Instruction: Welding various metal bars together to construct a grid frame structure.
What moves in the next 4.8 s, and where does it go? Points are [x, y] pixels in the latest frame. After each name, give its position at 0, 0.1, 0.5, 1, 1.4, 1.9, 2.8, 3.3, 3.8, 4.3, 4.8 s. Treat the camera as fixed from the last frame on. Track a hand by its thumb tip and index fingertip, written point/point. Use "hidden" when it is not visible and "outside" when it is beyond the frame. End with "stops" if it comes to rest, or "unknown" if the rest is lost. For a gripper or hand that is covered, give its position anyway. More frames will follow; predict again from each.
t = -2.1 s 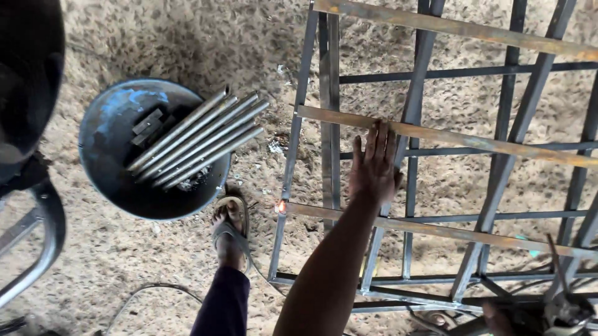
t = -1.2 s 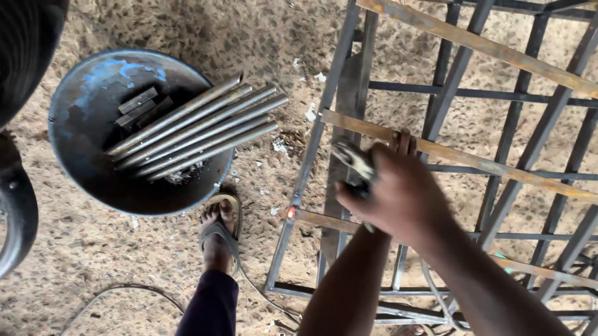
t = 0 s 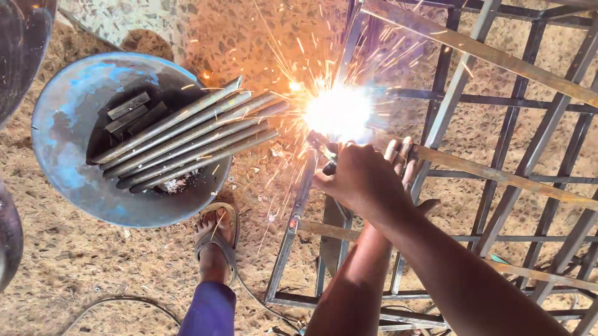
welding electrode holder: [327, 155] [328, 156] [326, 154] [317, 169] [430, 190] outside outside [311, 158] [307, 160] [303, 165] [309, 169]
left hand: [440, 205]/[416, 154] [440, 204]/[416, 154] [439, 206]/[416, 155] [437, 204]/[412, 149] [419, 190]/[401, 146] outside/[500, 323] unknown
right hand: [315, 177]/[343, 177] [317, 176]/[346, 177] [317, 179]/[342, 167] [312, 187]/[335, 167] [403, 208]/[424, 188] [591, 327]/outside outside [305, 170]/[322, 163] [294, 174]/[314, 161] [290, 180]/[312, 172] [295, 180]/[316, 173]

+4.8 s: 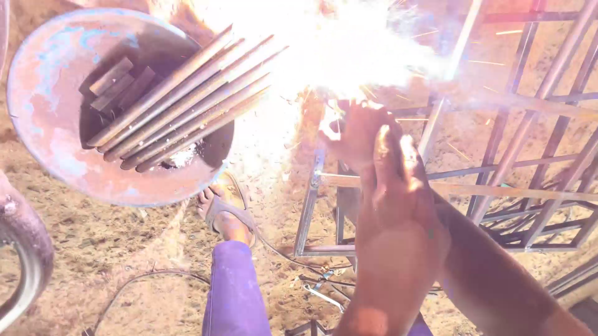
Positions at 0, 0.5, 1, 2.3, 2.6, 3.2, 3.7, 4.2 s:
left hand: [420, 191]/[406, 140] [430, 207]/[397, 142] [430, 200]/[410, 155] [431, 202]/[405, 139] [435, 204]/[404, 141] [431, 209]/[408, 148] [434, 201]/[406, 152] [436, 207]/[417, 154]
right hand: [321, 130]/[342, 120] [325, 127]/[349, 114] [325, 129]/[345, 113] [327, 125]/[354, 112] [325, 128]/[354, 123] [326, 123]/[353, 116] [326, 125]/[355, 118] [327, 125]/[356, 112]

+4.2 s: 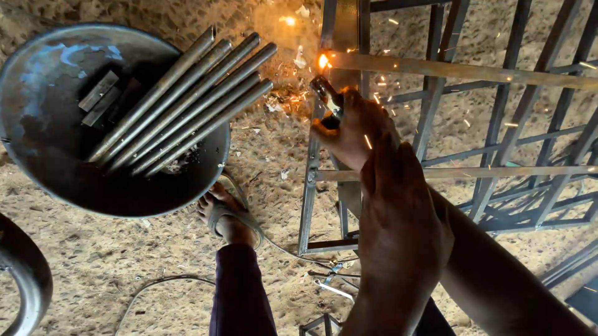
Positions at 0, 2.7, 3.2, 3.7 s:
welding electrode holder: [329, 103] outside outside outside
right hand: [316, 122]/[344, 106] outside outside outside

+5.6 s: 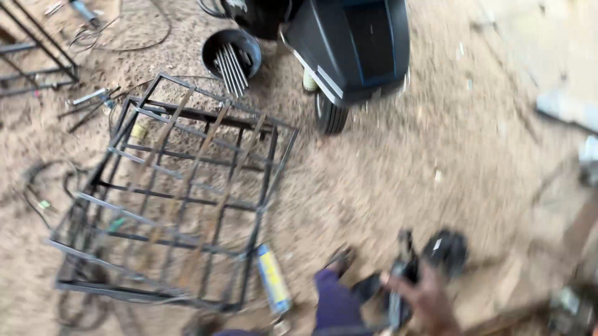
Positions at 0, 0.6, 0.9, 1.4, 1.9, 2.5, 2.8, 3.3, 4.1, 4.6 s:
welding electrode holder: [403, 275] [359, 128] [312, 125] [297, 114] [283, 111] stops
black welding cable: hidden [339, 228] [290, 161] [292, 144] stops
right hand: [391, 274]/[401, 264] [353, 141]/[360, 122] [308, 132]/[318, 115] [292, 120]/[296, 111] [279, 116]/[281, 108] stops

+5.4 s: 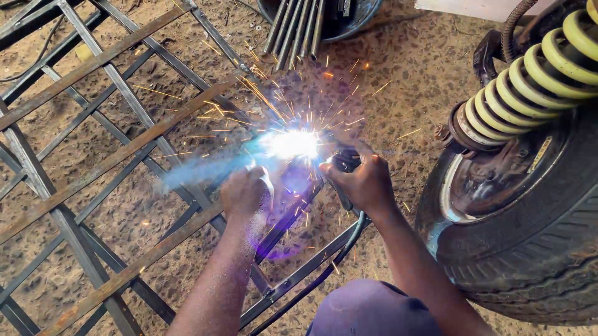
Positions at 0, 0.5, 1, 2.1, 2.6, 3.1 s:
welding electrode holder: [343, 159] [343, 161] [357, 162] [323, 149] [329, 149] [325, 143]
left hand: [261, 178]/[262, 179] [256, 173]/[258, 170] [233, 170]/[229, 168] [257, 175]/[247, 180] [268, 176]/[249, 175] [258, 173]/[250, 179]
right hand: [323, 168]/[337, 141] [322, 170]/[339, 146] [333, 171]/[351, 152] [310, 165]/[324, 133] [308, 165]/[318, 128] [309, 158]/[322, 125]

